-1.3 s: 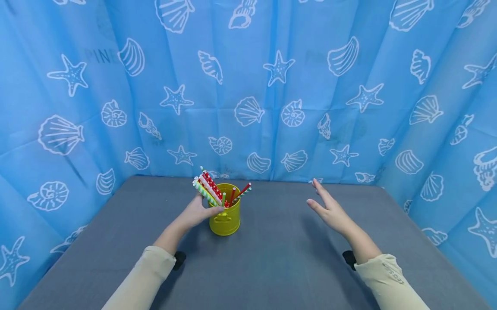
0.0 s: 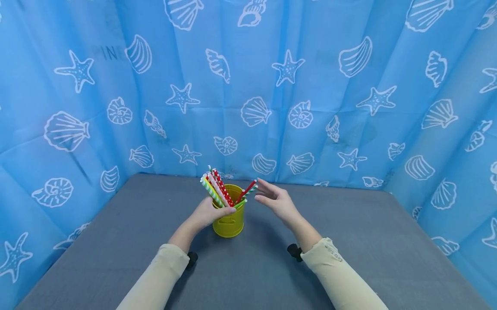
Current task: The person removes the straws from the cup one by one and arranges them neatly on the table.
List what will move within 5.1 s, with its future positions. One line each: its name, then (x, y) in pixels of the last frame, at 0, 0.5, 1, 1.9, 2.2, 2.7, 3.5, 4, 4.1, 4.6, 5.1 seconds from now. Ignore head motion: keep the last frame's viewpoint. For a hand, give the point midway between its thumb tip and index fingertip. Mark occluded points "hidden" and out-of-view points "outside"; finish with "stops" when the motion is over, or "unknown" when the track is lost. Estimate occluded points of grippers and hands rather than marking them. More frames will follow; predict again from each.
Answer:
green and white striped straw: (244, 197) (244, 197) (242, 198) (249, 193) (257, 188) (276, 180) (275, 199) (268, 206) (268, 207) (265, 208) (264, 209)
right hand: (261, 188) (252, 190) (250, 190) (261, 184) (269, 177) (300, 159) (281, 180) (272, 190) (271, 191) (268, 194) (265, 195)

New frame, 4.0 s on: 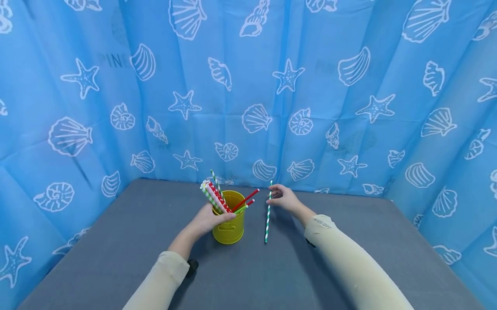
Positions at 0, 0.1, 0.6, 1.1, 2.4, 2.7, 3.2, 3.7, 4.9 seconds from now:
right hand: (272, 195) (271, 196) (268, 200) (265, 201) (266, 205) (268, 203) (274, 206) (266, 194) (249, 197)

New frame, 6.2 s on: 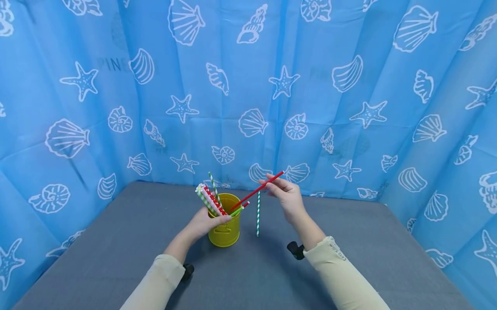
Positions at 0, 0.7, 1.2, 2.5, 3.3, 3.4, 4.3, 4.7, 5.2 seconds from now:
red straw: (256, 192) (278, 188) (282, 197) (271, 210) (270, 214) stops
right hand: (270, 179) (291, 168) (289, 174) (275, 194) (271, 202) (271, 202) (270, 210) (271, 208) (277, 203)

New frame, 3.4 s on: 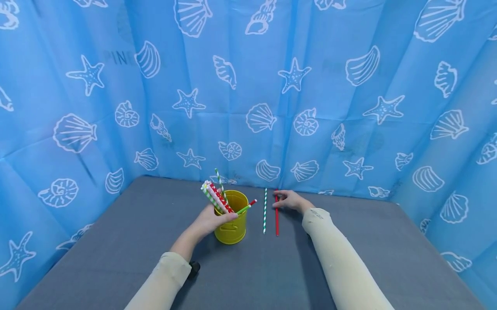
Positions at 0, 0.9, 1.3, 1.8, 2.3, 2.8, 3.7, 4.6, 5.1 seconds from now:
red straw: (251, 204) (251, 204) (251, 204) (251, 204) (251, 204) (251, 204) (250, 204) (250, 201) (257, 195)
right hand: (279, 200) (277, 208) (279, 206) (285, 202) (279, 200) (268, 201) (249, 208) (254, 201) (268, 184)

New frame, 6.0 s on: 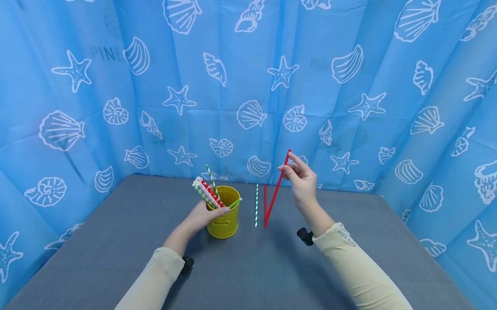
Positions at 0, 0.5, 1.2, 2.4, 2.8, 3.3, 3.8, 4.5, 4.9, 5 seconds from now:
red straw: (277, 187) (279, 193) (282, 207) (274, 207) stops
right hand: (290, 160) (289, 170) (287, 187) (277, 201) (275, 207) (276, 206) (275, 204) (276, 204) (281, 198) (281, 195)

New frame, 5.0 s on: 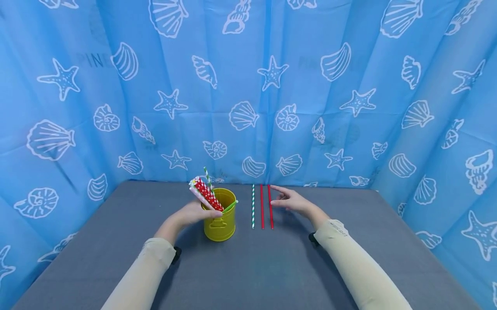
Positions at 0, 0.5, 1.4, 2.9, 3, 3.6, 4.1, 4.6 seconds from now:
lime green straw: (230, 207) (230, 207) (229, 207) (248, 188) (251, 186) (274, 187) (280, 198) (283, 202)
right hand: (276, 195) (264, 195) (233, 205) (260, 174) (266, 168) (284, 158) (281, 179) (284, 186)

